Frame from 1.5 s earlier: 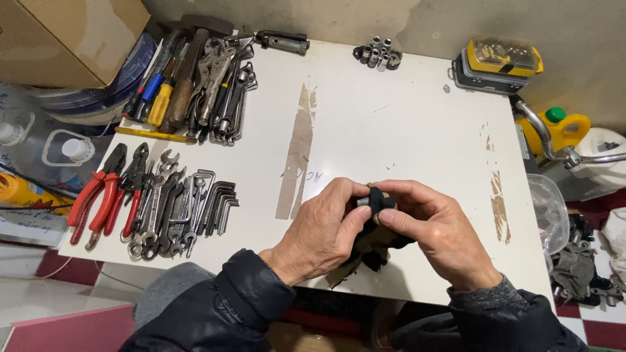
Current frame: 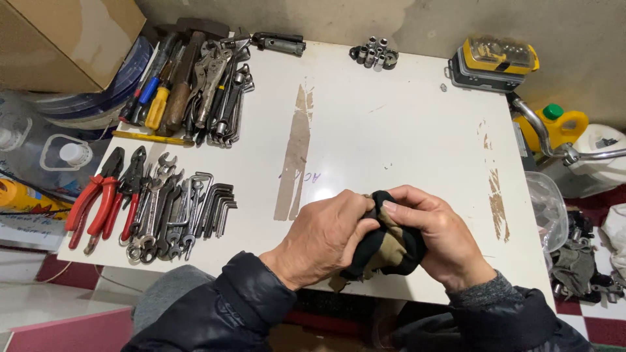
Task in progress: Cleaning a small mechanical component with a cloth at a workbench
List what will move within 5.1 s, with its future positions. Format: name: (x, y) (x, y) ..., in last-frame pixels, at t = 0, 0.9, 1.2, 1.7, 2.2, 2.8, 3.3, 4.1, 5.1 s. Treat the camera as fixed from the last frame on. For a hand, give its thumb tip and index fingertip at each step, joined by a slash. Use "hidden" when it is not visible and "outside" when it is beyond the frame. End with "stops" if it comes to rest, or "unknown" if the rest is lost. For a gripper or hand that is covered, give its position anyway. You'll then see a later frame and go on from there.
metal socket: hidden (366, 207) (363, 205) (360, 201) (356, 198) (361, 204) (369, 201) (362, 215) (344, 174)
camouflage cloth: (383, 242) (380, 243) (369, 238) (375, 240) (371, 225) (376, 220) (381, 211) (371, 212) (351, 206)
left hand: (372, 218)/(366, 213) (372, 214)/(360, 208) (367, 202)/(358, 213) (371, 209)/(360, 215) (349, 182)/(354, 202) (360, 194)/(361, 205) (362, 194)/(366, 207) (366, 194)/(372, 217) (342, 168)/(350, 176)
right hand: (387, 208)/(379, 202) (382, 209)/(375, 205) (378, 216)/(373, 212) (382, 208)/(375, 205) (393, 199)/(383, 177) (389, 199)/(381, 182) (403, 188)/(395, 173) (379, 197)/(371, 182) (315, 258)/(313, 255)

